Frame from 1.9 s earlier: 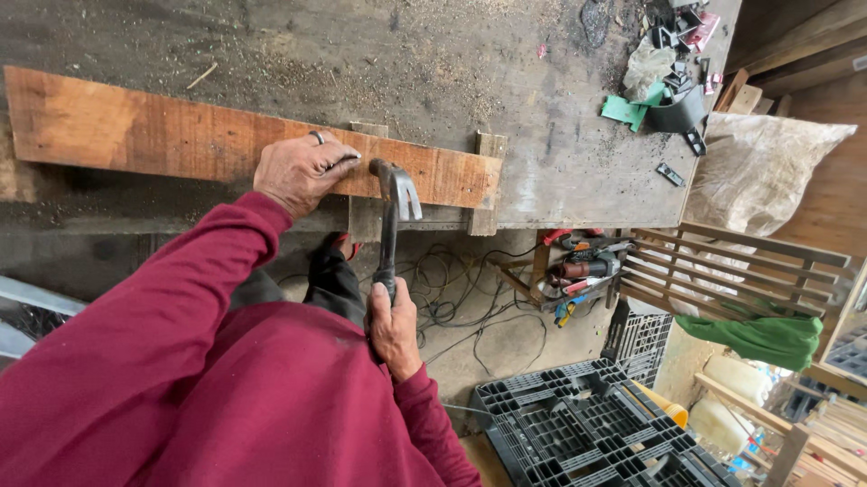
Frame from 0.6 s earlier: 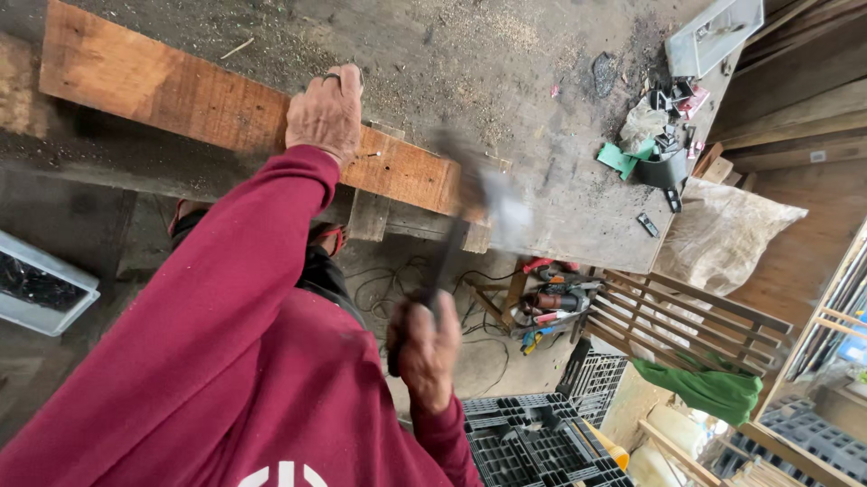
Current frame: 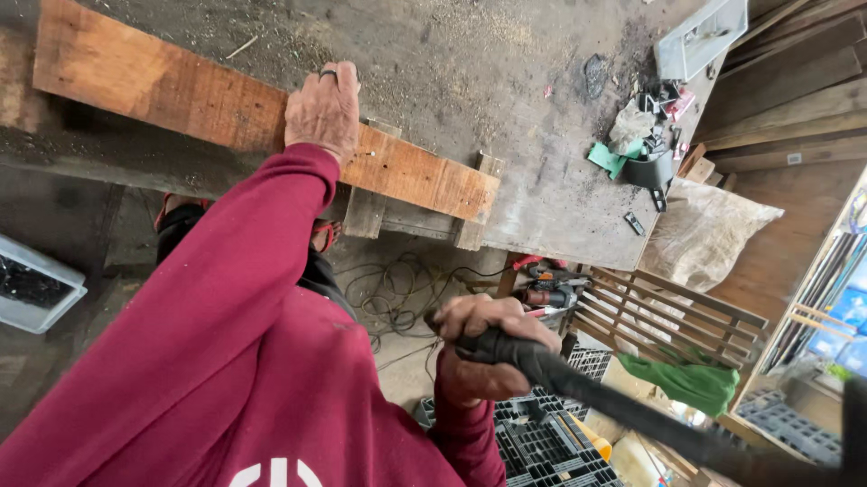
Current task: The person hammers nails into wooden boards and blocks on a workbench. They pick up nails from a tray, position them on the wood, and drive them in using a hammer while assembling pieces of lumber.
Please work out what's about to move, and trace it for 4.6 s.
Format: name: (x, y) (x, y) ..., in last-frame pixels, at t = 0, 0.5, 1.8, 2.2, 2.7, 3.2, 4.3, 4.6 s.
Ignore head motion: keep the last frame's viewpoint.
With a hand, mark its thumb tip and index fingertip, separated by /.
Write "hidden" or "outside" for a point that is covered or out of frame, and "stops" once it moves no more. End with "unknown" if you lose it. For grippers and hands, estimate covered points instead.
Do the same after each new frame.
claw hammer with black grip: (630, 410) (613, 430) (413, 232) (393, 226) (384, 238) (386, 243) (387, 255) (387, 253)
bunch of dark nails: hidden hidden (319, 80) (278, 126) (302, 194) (306, 199) hidden hidden
steel nail: hidden hidden hidden hidden hidden (339, 204) (343, 180) (314, 168)
left hand: (351, 87)/(344, 76) (352, 75)/(334, 70) (333, 64)/(322, 65) (263, 101)/(267, 89) (303, 164)/(308, 172) (324, 164)/(319, 168) (345, 173)/(342, 165) (338, 158)/(342, 156)
right hand: (511, 382)/(503, 334) (538, 381)/(499, 340) (399, 282)/(395, 289) (379, 261)/(381, 271) (371, 276)/(372, 285) (372, 279)/(370, 288) (367, 301)/(368, 307) (372, 300)/(374, 308)

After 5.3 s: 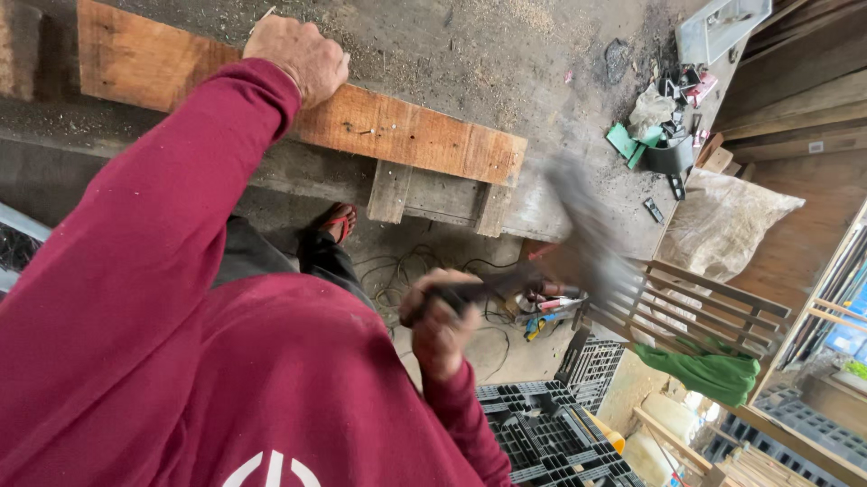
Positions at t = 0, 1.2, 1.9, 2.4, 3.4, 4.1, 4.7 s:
claw hammer with black grip: (515, 277) (573, 211) (631, 354) (416, 205) (461, 75) (369, 51) (369, 51)
long orange-brown wooden board: (312, 114) (312, 114) (312, 114) (312, 114) (312, 114) (261, 122) (275, 109)
square wooden block: (18, 49) (18, 49) (18, 49) (18, 49) (18, 49) outside hidden
left hand: (341, 57)/(297, 76) (319, 63)/(309, 67) (320, 63)/(298, 72) (333, 20)/(317, 41) (335, 192)/(344, 193) outside outside
right hand: (423, 305)/(425, 289) (493, 272)/(478, 264) (485, 321)/(475, 282) (408, 254)/(401, 261) (459, 143)/(477, 115) (149, 104)/(133, 108) (103, 136)/(149, 113)

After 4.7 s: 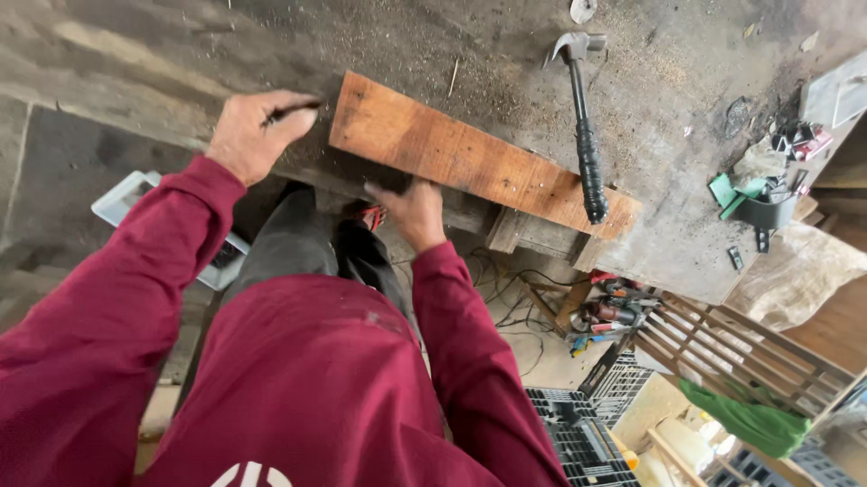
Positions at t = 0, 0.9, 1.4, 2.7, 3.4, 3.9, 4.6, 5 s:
claw hammer with black grip: (583, 124) (583, 124) (583, 124) (583, 124) (583, 124) (583, 124) (610, 132) (519, 228)
long orange-brown wooden board: (481, 162) (483, 143) (485, 157) (490, 160) (487, 165) (501, 186) stops
bunch of dark nails: (287, 111) hidden hidden hidden hidden (354, 183) (421, 214) (402, 162)
left hand: (321, 128)/(318, 94) (352, 164)/(327, 86) (350, 162)/(355, 79) (352, 136)/(340, 130) (351, 137)/(332, 124) (346, 169)/(361, 151) (419, 190)/(419, 192) (403, 139)/(407, 150)
right hand: (372, 182)/(398, 161) (437, 132)/(400, 119) (416, 133)/(390, 123) (431, 133)/(399, 120) (407, 136)/(392, 122) (476, 231)/(480, 215) (599, 165)/(607, 166) (510, 276)/(503, 269)

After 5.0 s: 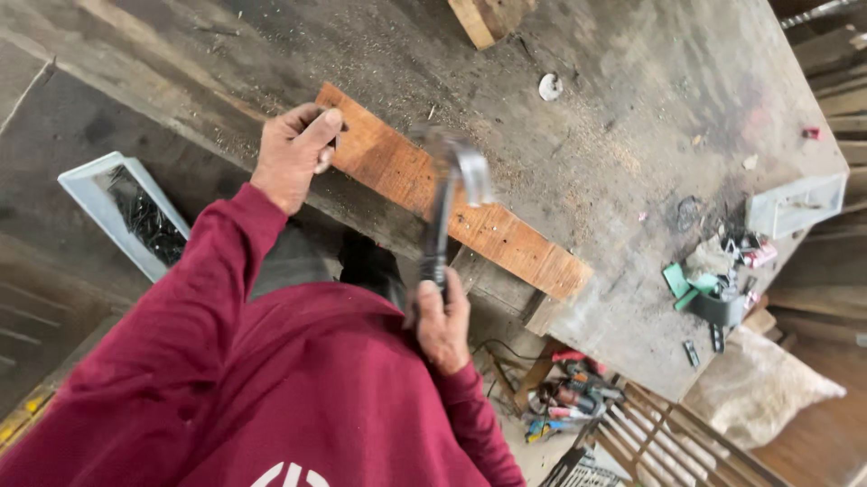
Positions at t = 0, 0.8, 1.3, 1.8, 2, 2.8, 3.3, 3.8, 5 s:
claw hammer with black grip: (439, 227) (380, 214) (374, 221) (380, 222) (372, 221) (568, 372) (582, 360) (380, 221) (337, 196)
bunch of dark nails: (332, 139) hidden hidden hidden hidden hidden hidden hidden (280, 71)
left hand: (335, 117)/(340, 130) (342, 117)/(338, 108) (339, 123)/(337, 117) (298, 48)/(290, 62) (306, 44)/(287, 65) (289, 55)/(277, 71) (294, 61)/(273, 66) (292, 63)/(282, 54) (302, 77)/(304, 71)
right hand: (426, 278)/(424, 273) (372, 266)/(374, 269) (362, 268)/(366, 269) (373, 274)/(372, 278) (372, 268)/(372, 275) (420, 319)/(415, 281) (421, 292)/(416, 264) (369, 248)/(377, 250) (320, 242)/(323, 256)

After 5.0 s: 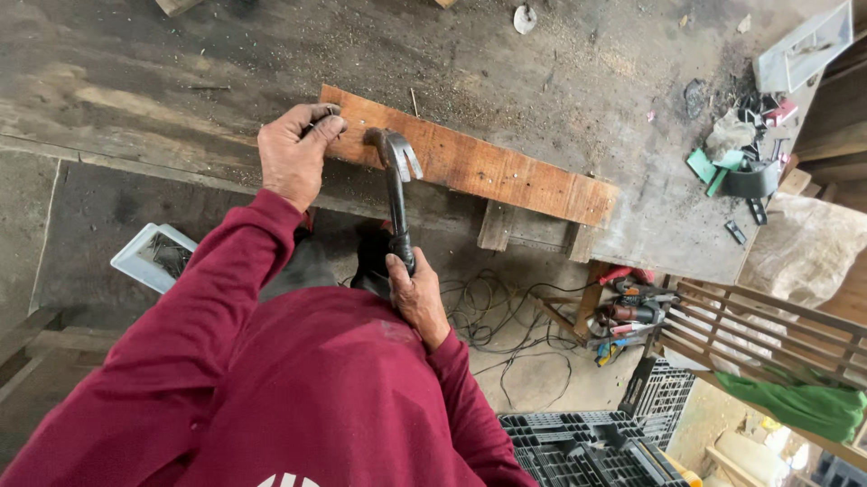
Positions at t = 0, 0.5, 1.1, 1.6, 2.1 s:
claw hammer with black grip: (398, 216) (411, 222) (407, 219) (495, 225) (406, 224)
bunch of dark nails: (317, 123) (313, 103) (308, 80) (326, 82) (320, 85)
left hand: (338, 122)/(335, 115) (356, 138)/(354, 125) (337, 69)/(330, 84) (357, 80)/(346, 91) (350, 81)/(343, 90)
right hand: (391, 259)/(395, 270) (401, 265)/(404, 276) (396, 268)/(401, 279) (427, 281)/(421, 276) (407, 267)/(404, 269)

